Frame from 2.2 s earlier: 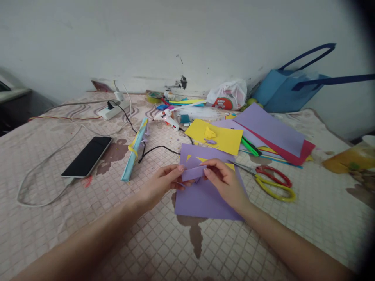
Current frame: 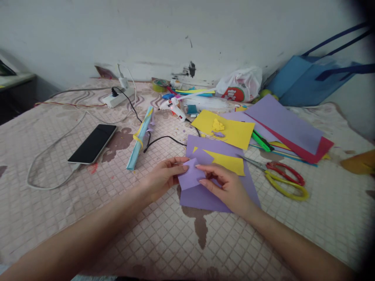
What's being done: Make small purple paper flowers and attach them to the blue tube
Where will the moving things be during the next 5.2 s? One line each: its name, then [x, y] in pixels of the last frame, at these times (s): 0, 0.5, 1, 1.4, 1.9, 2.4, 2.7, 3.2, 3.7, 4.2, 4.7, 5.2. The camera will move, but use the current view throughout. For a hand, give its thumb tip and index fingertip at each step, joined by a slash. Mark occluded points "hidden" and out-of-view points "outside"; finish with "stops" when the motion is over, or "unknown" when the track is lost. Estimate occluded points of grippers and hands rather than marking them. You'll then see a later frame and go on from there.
right hand: [202, 180]/[197, 168] [202, 179]/[199, 169] [203, 178]/[198, 168] [203, 178]/[198, 170] [203, 180]/[199, 170] [204, 179]/[199, 172] [203, 179]/[198, 174] [201, 178]/[202, 169] [204, 177]/[200, 172] [205, 175]/[202, 169] [203, 178]/[201, 175] [204, 177]/[201, 175]

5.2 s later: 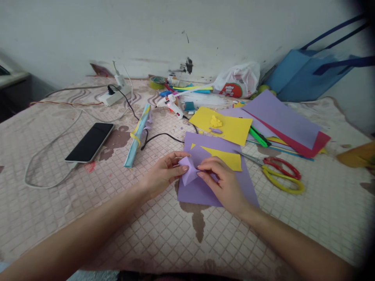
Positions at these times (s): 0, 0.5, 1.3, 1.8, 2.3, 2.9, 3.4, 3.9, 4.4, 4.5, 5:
left hand: [190, 168]/[189, 156] [191, 169]/[189, 162] [191, 169]/[187, 164] [190, 169]/[186, 164] [191, 169]/[189, 163] [192, 168]/[192, 161] [189, 164]/[189, 163] [189, 165]/[190, 164] [190, 165]/[190, 167] [190, 166]/[190, 167] [193, 169]/[195, 170]

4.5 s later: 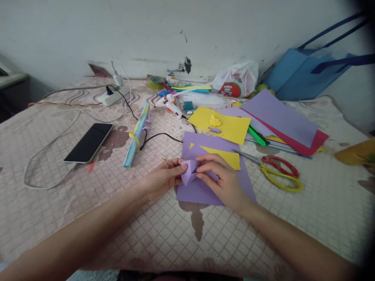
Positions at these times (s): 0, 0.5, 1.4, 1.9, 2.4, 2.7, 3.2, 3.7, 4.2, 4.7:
left hand: [189, 165]/[189, 167] [192, 169]/[193, 169] [192, 172]/[187, 163] [198, 181]/[194, 170] [192, 175]/[194, 173] [193, 176]/[193, 173] [192, 174]/[193, 166] [194, 175]/[193, 173] stops
right hand: [200, 173]/[198, 174] [202, 173]/[197, 173] [203, 170]/[200, 170] [204, 167]/[202, 168] [202, 170]/[201, 170] [202, 171]/[200, 172] [201, 172]/[199, 172] [201, 173]/[198, 173] [199, 175]/[198, 175] [198, 175]/[198, 177]

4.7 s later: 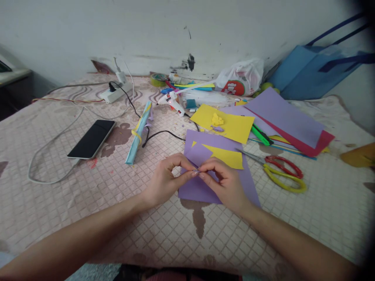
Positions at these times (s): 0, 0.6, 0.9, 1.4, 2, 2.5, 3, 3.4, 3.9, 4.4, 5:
small purple paper square: [196, 171] [196, 172] [196, 172] [196, 171] [196, 172] [197, 170] [196, 168] [195, 175] [193, 180] [196, 176] [196, 167]
left hand: [197, 174]/[194, 173] [198, 174]/[195, 172] [196, 173]/[192, 176] [197, 173]/[195, 177] [196, 167]/[192, 179] [196, 169]/[190, 179] [196, 172]/[191, 175] [196, 172]/[193, 175] [196, 173]/[191, 179] [198, 174]/[195, 177] [195, 166]/[193, 171]
right hand: [200, 173]/[200, 175] [201, 173]/[200, 176] [198, 175]/[199, 179] [199, 173]/[202, 178] [201, 167]/[203, 175] [205, 162]/[200, 172] [201, 167]/[203, 175] [199, 171]/[203, 179] [200, 169]/[203, 181] [201, 166]/[207, 176] [199, 169]/[203, 174]

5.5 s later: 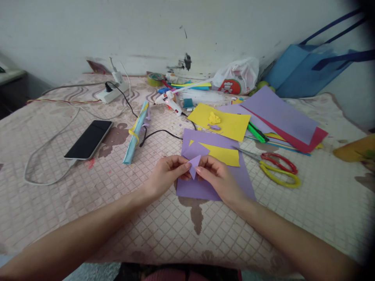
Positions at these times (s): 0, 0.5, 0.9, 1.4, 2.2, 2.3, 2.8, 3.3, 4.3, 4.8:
right hand: [196, 167]/[200, 172] [196, 166]/[202, 172] [195, 168]/[200, 171] [197, 169]/[202, 170] [197, 168]/[201, 171] [197, 168]/[200, 169] [197, 167]/[198, 165] [198, 168]/[198, 167] [202, 172]/[199, 175] [204, 175]/[195, 179]

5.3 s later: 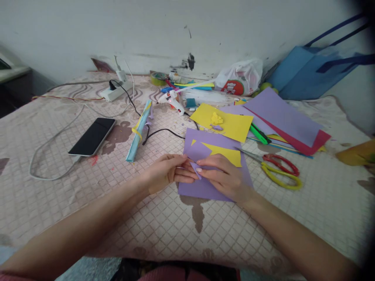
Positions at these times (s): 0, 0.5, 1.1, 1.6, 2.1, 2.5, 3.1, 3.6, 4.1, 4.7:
left hand: [190, 158]/[194, 166] [193, 162]/[193, 166] [198, 170]/[195, 169] [199, 170]/[194, 174] [200, 172]/[196, 170] [196, 168]/[192, 173] [197, 167]/[190, 174] [198, 168]/[193, 172] stops
right hand: [205, 176]/[197, 178] [203, 171]/[200, 172] [200, 167]/[203, 168] [200, 168]/[201, 168] [202, 165]/[206, 171] [204, 162]/[200, 172] [200, 165]/[199, 176] [198, 168]/[200, 175] [197, 170]/[202, 175] [197, 171]/[200, 176]

